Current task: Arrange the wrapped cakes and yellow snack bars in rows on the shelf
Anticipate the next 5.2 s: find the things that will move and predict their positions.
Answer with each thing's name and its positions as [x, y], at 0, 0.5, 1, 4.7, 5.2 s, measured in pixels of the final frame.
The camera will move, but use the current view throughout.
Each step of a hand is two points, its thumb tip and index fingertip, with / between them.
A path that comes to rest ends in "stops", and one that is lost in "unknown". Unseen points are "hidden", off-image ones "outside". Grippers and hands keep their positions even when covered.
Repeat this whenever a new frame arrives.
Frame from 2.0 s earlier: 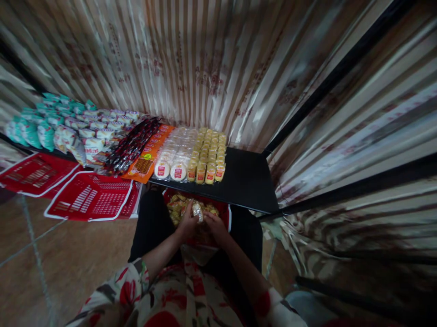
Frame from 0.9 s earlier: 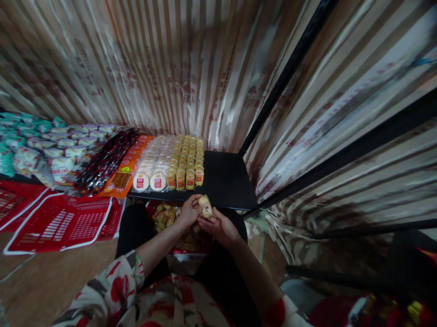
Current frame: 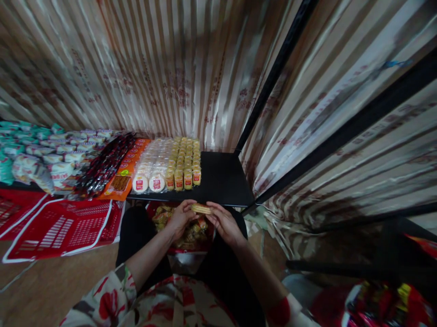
yellow wrapped cake with red label: [201, 209] [205, 203] [206, 198] [202, 146] [202, 146]
left hand: [199, 213]/[195, 204] [202, 209]/[199, 199] [204, 200]/[206, 187] unknown
right hand: [211, 208]/[209, 204] [210, 207]/[211, 196] [208, 204]/[207, 198] [172, 215]/[167, 212] [172, 215]/[171, 213]

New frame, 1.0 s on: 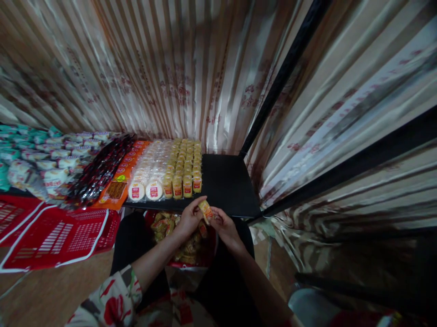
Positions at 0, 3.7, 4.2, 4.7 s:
yellow wrapped cake with red label: [206, 211] [203, 149] stops
right hand: [208, 218]/[208, 209] [170, 225]/[166, 220] [171, 223]/[170, 221] [183, 235]/[182, 227]

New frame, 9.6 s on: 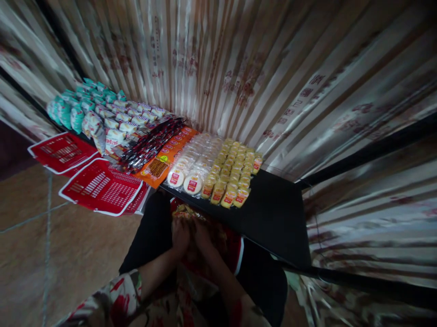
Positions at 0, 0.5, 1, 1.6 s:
yellow wrapped cake with red label: hidden hidden [204, 223] [243, 230]

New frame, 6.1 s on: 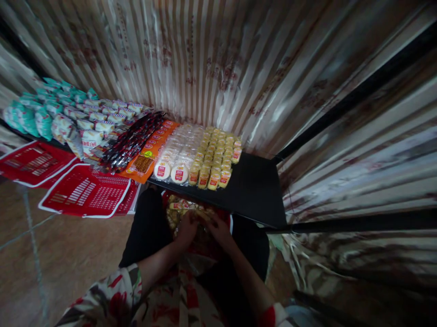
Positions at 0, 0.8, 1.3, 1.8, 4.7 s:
yellow wrapped cake with red label: [202, 216] [233, 209] [245, 182] [236, 162] [234, 159]
left hand: [195, 222]/[195, 212] [231, 212]/[231, 209] [246, 195]/[244, 185] unknown
right hand: [207, 222]/[205, 215] [242, 214]/[241, 208] [252, 183]/[251, 179] [242, 162]/[242, 157] [202, 226]/[199, 218]

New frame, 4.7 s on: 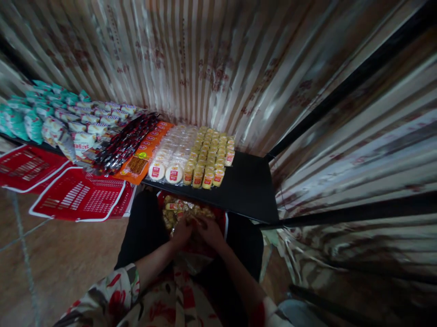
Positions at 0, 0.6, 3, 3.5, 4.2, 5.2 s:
yellow wrapped cake with red label: [195, 218] [219, 208] [229, 162] [228, 163] [230, 163] [232, 162]
left hand: [191, 225]/[190, 213] [219, 215]/[217, 208] unknown
right hand: [197, 225]/[195, 218] [227, 211]/[229, 199] [232, 168]/[230, 161] [236, 158]/[234, 150] [238, 155]/[236, 141] [242, 164]/[240, 159]

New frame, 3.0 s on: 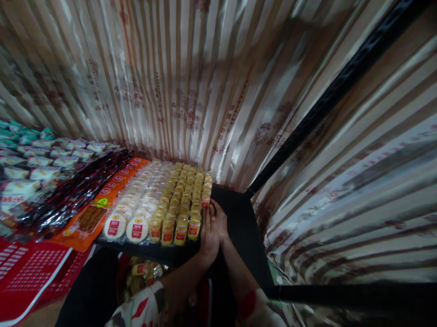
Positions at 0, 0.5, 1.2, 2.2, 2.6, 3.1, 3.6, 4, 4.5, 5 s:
right hand: [208, 211]/[206, 202] [213, 198]/[210, 188] [215, 193]/[210, 177] [218, 206]/[216, 199] [203, 217]/[204, 203] [202, 226]/[202, 210] [210, 241]/[210, 229] [155, 299]/[148, 287] unknown

